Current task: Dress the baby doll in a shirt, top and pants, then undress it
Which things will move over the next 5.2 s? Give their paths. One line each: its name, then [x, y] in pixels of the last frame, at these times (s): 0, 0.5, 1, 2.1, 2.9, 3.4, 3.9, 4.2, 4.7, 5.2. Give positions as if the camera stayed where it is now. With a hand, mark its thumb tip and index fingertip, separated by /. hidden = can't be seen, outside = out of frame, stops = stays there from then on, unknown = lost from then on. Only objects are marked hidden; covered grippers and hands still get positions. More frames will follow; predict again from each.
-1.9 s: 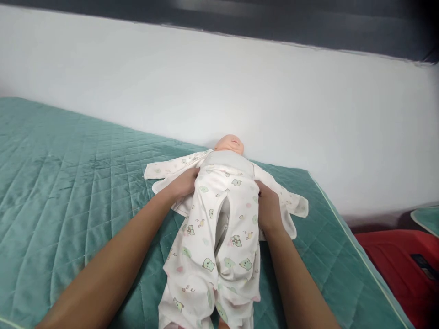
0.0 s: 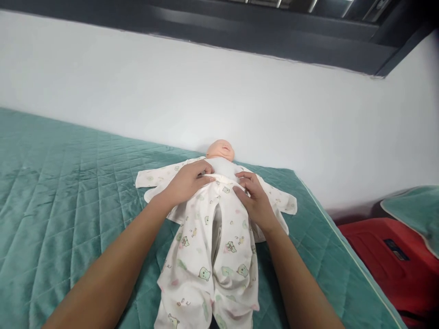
white printed baby pants: [214, 247] [216, 237] [216, 235] [214, 232] [213, 243] [215, 257] [219, 274] [217, 246] [224, 290] [216, 262]
left hand: [214, 175]/[210, 178] [215, 164]/[208, 165] [207, 165]/[204, 169] [201, 171]/[209, 162] [165, 326]/[178, 297] outside/[166, 320] outside outside/[215, 324] outside [205, 326]/[223, 314]
right hand: [235, 187]/[240, 194] [235, 170]/[239, 178] [235, 172]/[230, 175] [239, 179]/[234, 168] outside outside outside outside outside outside

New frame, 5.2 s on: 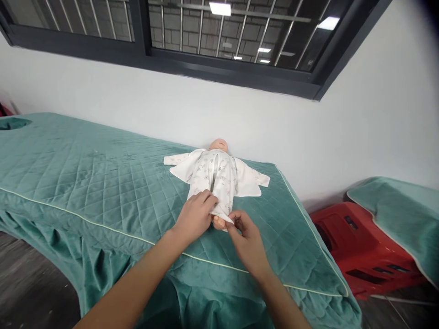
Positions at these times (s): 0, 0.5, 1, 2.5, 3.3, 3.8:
white printed baby pants: [214, 180] [213, 184] [213, 185] [213, 195] [214, 187] [214, 189]
left hand: [208, 209]/[217, 206] [206, 219]/[215, 211] [205, 223]/[212, 218] [200, 156]/[202, 154] [207, 155]/[206, 159] [204, 149]/[203, 153]
right hand: [226, 220]/[227, 223] [231, 234]/[229, 234] [230, 239]/[227, 235] [230, 153]/[229, 151] [229, 155]/[230, 161] [229, 154]/[227, 159]

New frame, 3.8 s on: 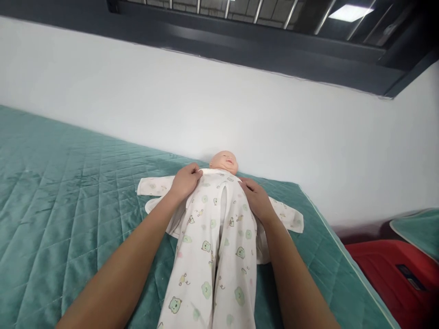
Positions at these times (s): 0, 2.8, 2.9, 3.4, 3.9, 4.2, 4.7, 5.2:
white printed baby pants: [215, 245] outside [242, 325] [241, 323] outside [234, 326] [230, 328] outside
white printed baby top: [262, 239] [262, 239] [262, 239] [262, 239] [262, 239] [262, 239] [262, 239] [274, 234]
left hand: [201, 171]/[198, 177] [210, 245]/[216, 232] [213, 241]/[216, 226] unknown
right hand: [240, 182]/[236, 188] [243, 266]/[232, 243] [243, 270]/[234, 246] [240, 267]/[231, 245] [246, 272]/[235, 255] [242, 274]/[237, 263] [238, 277]/[232, 262] [255, 275]/[250, 290]

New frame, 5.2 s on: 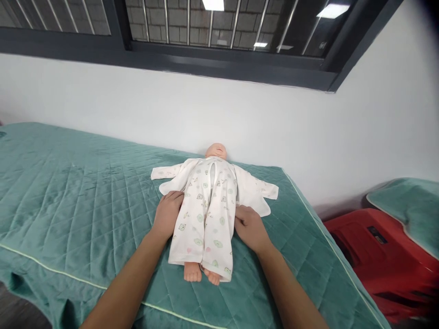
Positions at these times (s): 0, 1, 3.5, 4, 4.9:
white printed baby top: [246, 189] [246, 191] [222, 186] [220, 184] [218, 182]
left hand: [187, 204]/[190, 202] [171, 190]/[159, 183] [163, 184]/[163, 183] [163, 179]/[163, 181] [208, 156]/[212, 159]
right hand: [235, 216]/[232, 225] [261, 205]/[265, 210] unknown

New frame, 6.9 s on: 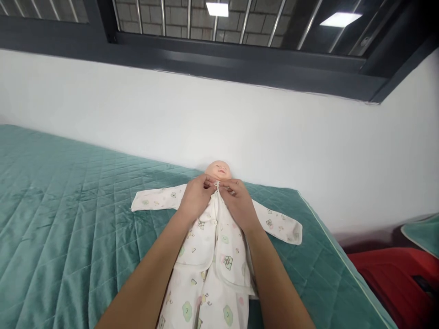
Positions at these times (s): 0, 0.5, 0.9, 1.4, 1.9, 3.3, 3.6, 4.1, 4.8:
left hand: [215, 186]/[217, 184] [217, 187]/[219, 183] [212, 190]/[219, 185] [214, 187]/[222, 188] [209, 186]/[219, 184] [216, 204]/[218, 206] [216, 205]/[218, 207] [217, 206]/[218, 202] [213, 208]/[218, 200]
right hand: [221, 187]/[217, 184] [222, 195]/[219, 189] [224, 195]/[222, 192] [231, 198]/[218, 193] [222, 197]/[213, 187] [227, 209]/[224, 207] [221, 209]/[218, 205] [213, 216]/[218, 206] [225, 209]/[223, 206]

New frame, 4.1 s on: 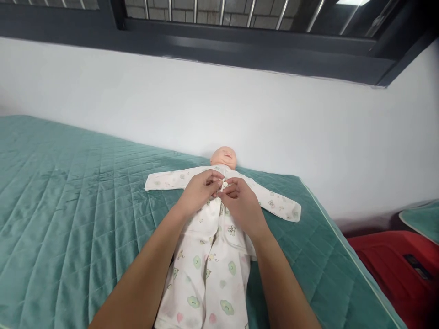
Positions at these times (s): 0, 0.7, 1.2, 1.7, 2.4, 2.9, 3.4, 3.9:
left hand: [225, 182]/[225, 179] [221, 184]/[225, 179] [218, 180]/[229, 180] [221, 201]/[220, 203] [224, 200]/[223, 203] [225, 200]/[221, 200] [223, 206]/[222, 203] [213, 208]/[221, 204]
right hand: [221, 192]/[225, 184] [231, 185]/[229, 183] [230, 186]/[229, 184] [228, 208]/[234, 213] [228, 191]/[230, 202] [226, 192]/[227, 207] [229, 189]/[229, 200] [227, 190]/[227, 200]

